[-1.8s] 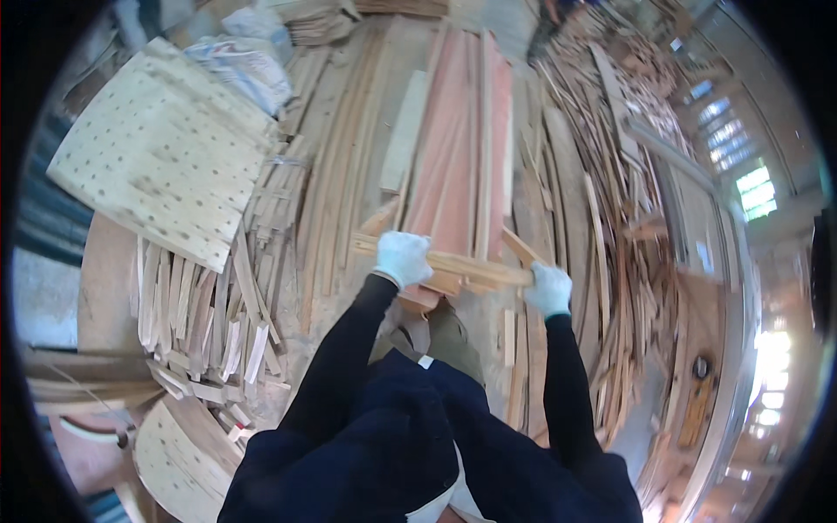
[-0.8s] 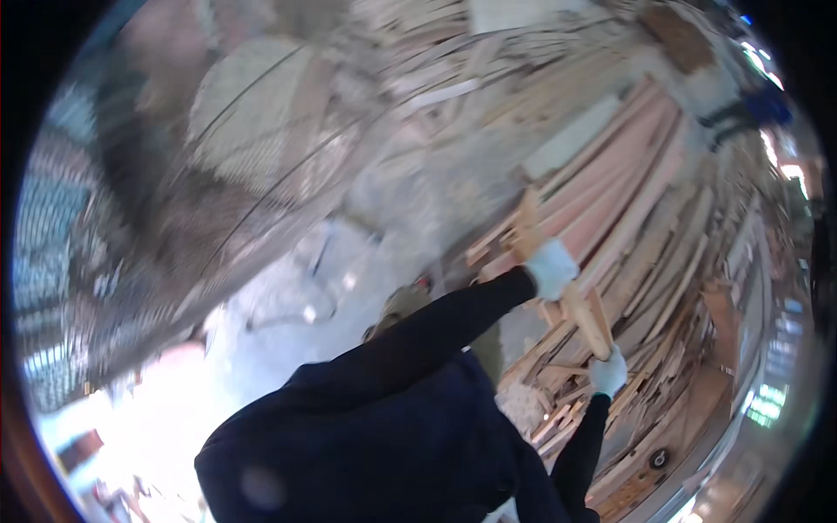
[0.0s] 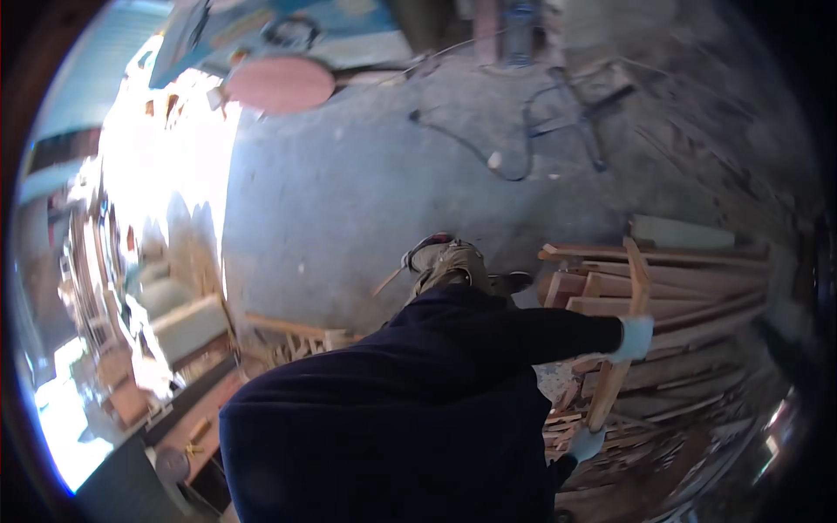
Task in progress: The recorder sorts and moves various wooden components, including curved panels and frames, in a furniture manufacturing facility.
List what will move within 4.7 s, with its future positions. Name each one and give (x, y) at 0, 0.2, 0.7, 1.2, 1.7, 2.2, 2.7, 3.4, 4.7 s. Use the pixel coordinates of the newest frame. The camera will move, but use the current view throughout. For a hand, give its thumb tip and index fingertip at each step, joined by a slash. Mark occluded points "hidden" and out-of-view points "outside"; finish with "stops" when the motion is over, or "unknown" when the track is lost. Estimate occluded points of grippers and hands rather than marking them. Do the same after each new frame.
wooden cart loaded with reddish plywood planks: (660, 290) (638, 291) (567, 379) (370, 404) (261, 371) (167, 301) (147, 236) (123, 228) (95, 207)
left hand: (617, 353)/(620, 348) (586, 365)/(588, 361) (443, 360)/(457, 353) (301, 302)/(318, 295) (221, 271)/(230, 264) (164, 255)/(166, 254) (140, 244)/(141, 243) (114, 244)/(116, 241) (89, 220)/(90, 218)
right hand: (585, 423)/(602, 422) (546, 435)/(563, 433) (451, 433)/(464, 434) (352, 396)/(353, 392) (247, 358)/(251, 355) (179, 325)/(179, 326) (153, 302)/(156, 305) (127, 291)/(128, 292) (97, 253)/(98, 254)

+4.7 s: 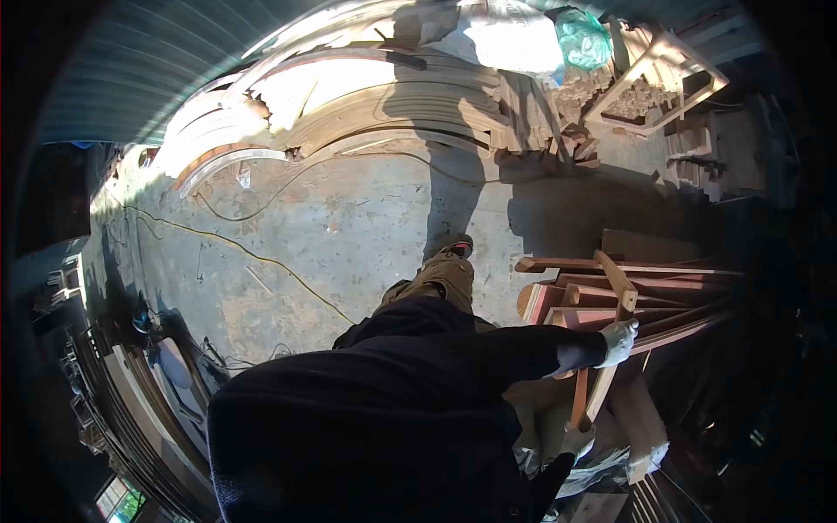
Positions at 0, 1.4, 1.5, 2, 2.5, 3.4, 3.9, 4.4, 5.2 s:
wooden cart loaded with reddish plywood planks: (641, 298) (212, 340) (194, 337) (159, 332) (124, 337) (88, 312) (80, 300) (83, 297) (73, 277)
left hand: (618, 346)/(619, 338) (195, 355)/(196, 355) (181, 352)/(182, 351) (142, 354)/(145, 351) (117, 344)/(117, 341) (87, 299)/(87, 297) (80, 288)/(80, 286) (73, 273)/(74, 271) (75, 275)/(76, 274)
right hand: (570, 422)/(584, 420) (219, 414)/(228, 414) (203, 407)/(212, 407) (170, 401)/(177, 403) (131, 376)/(134, 378) (92, 329)/(93, 330) (84, 316)/(85, 316) (76, 299)/(77, 300) (79, 302)/(80, 302)

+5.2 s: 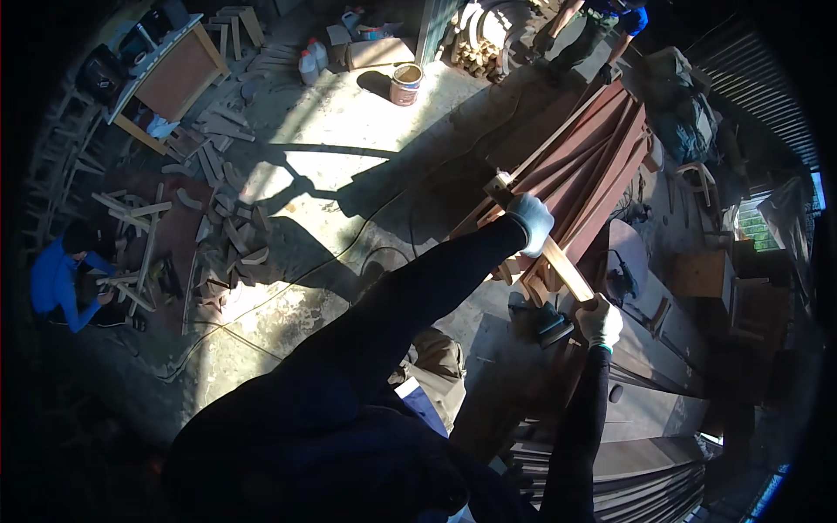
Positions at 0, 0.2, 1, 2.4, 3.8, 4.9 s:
wooden cart loaded with reddish plywood planks: (575, 177) (554, 194) (423, 338) (324, 423) (317, 446) (194, 452)
left hand: (532, 244)/(533, 232) (501, 300)/(503, 287) (387, 476)/(386, 472) (306, 512)/(306, 508) (291, 492)/(292, 483) (208, 512)/(209, 509)
right hand: (587, 309)/(590, 305) (563, 357)/(567, 353) (460, 508)/(467, 503) outside (337, 521)/(341, 521) outside

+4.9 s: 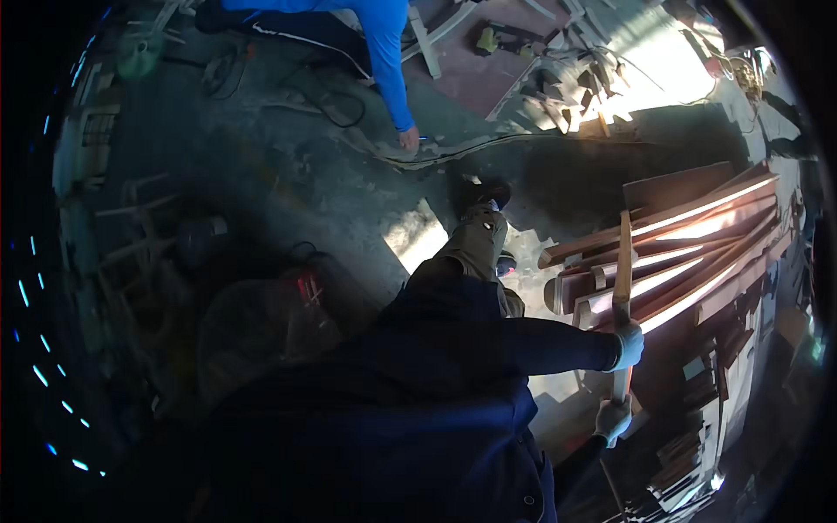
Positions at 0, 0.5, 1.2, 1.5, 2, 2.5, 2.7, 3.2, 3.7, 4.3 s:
wooden cart loaded with reddish plywood planks: (680, 248) (681, 236) (512, 356) (447, 361) (326, 327) (247, 281) (203, 233) (172, 178) (145, 183) (124, 192)
left hand: (623, 349)/(622, 344) (556, 331)/(556, 329) (425, 278)/(446, 267) (373, 267)/(393, 255) (269, 233)/(282, 225) (207, 166)/(216, 160) (188, 163)/(193, 157) (163, 175)/(167, 172) (143, 179)/(146, 176) (130, 143)/(132, 140)
right hand: (615, 399)/(621, 394) (558, 389)/(560, 388) (459, 341)/(464, 340) (429, 347)/(434, 342) (298, 307)/(303, 302) (209, 234)/(213, 234) (187, 226)/(187, 224) (164, 232)/(164, 233) (146, 229)/(146, 230) (122, 192)/(122, 192)

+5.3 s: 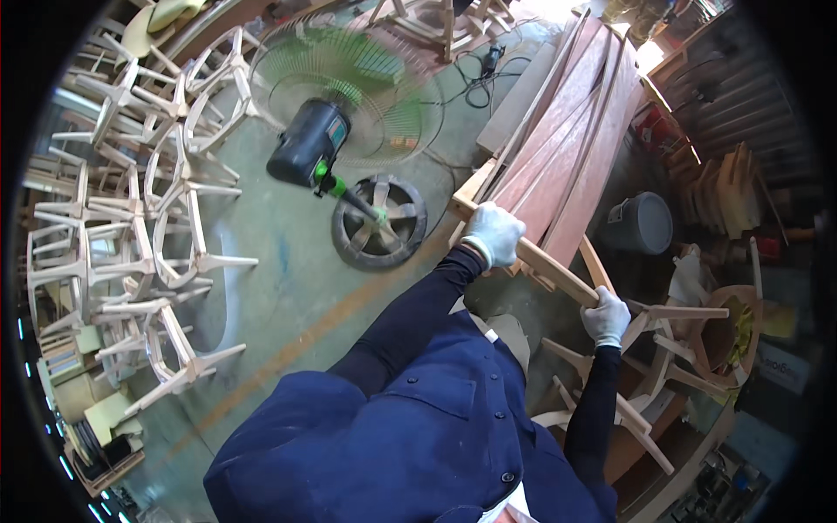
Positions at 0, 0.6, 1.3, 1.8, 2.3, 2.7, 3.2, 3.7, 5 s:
wooden cart loaded with reddish plywood planks: (565, 150) (533, 255) (501, 238) (495, 233) (499, 204) (519, 204) (510, 247) (528, 382) outside
green and black pedestal fan: (333, 157) (333, 157) (333, 157) (321, 154) (266, 138) (274, 139) (254, 124) stops
left hand: (506, 247)/(509, 238) (452, 372)/(457, 364) (343, 234)/(311, 218) (320, 174)/(315, 162) (261, 158)/(252, 147) (270, 158)/(268, 150) (295, 226)/(290, 202) (415, 386)/(418, 366) (303, 507)/(300, 506)
right hand: (589, 302)/(595, 299) (545, 409)/(548, 405) (519, 452)/(522, 448) (507, 459)/(508, 451) (517, 455)/(521, 448) (515, 479)/(521, 465) (505, 460)/(511, 452) (500, 423)/(503, 416) outside

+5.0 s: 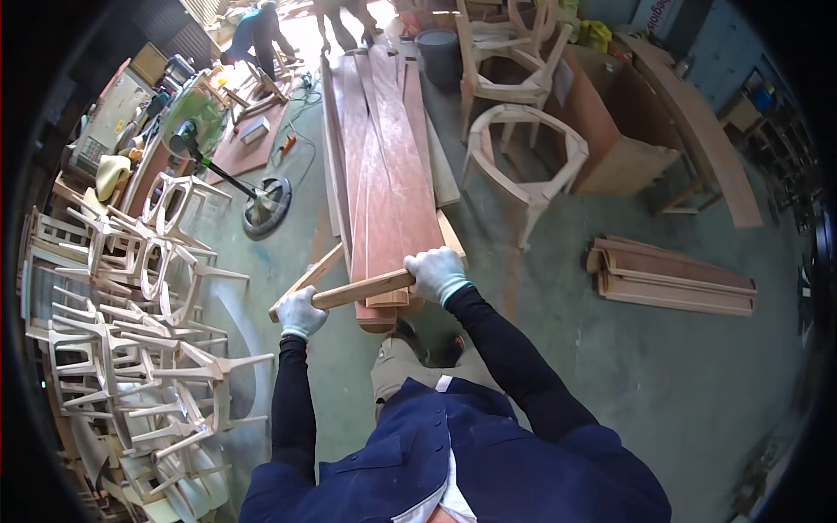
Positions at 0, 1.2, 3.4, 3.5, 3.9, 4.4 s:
wooden cart loaded with reddish plywood planks: (386, 177) (586, 494) hidden hidden hidden hidden
left hand: (324, 307)/(316, 302) outside (782, 426)/(782, 428) (784, 424)/(783, 426) (794, 406)/(793, 409) unknown
right hand: (417, 274)/(416, 273) outside (791, 389)/(789, 389) (791, 387)/(790, 387) (798, 373)/(797, 374) (802, 379)/(802, 380)

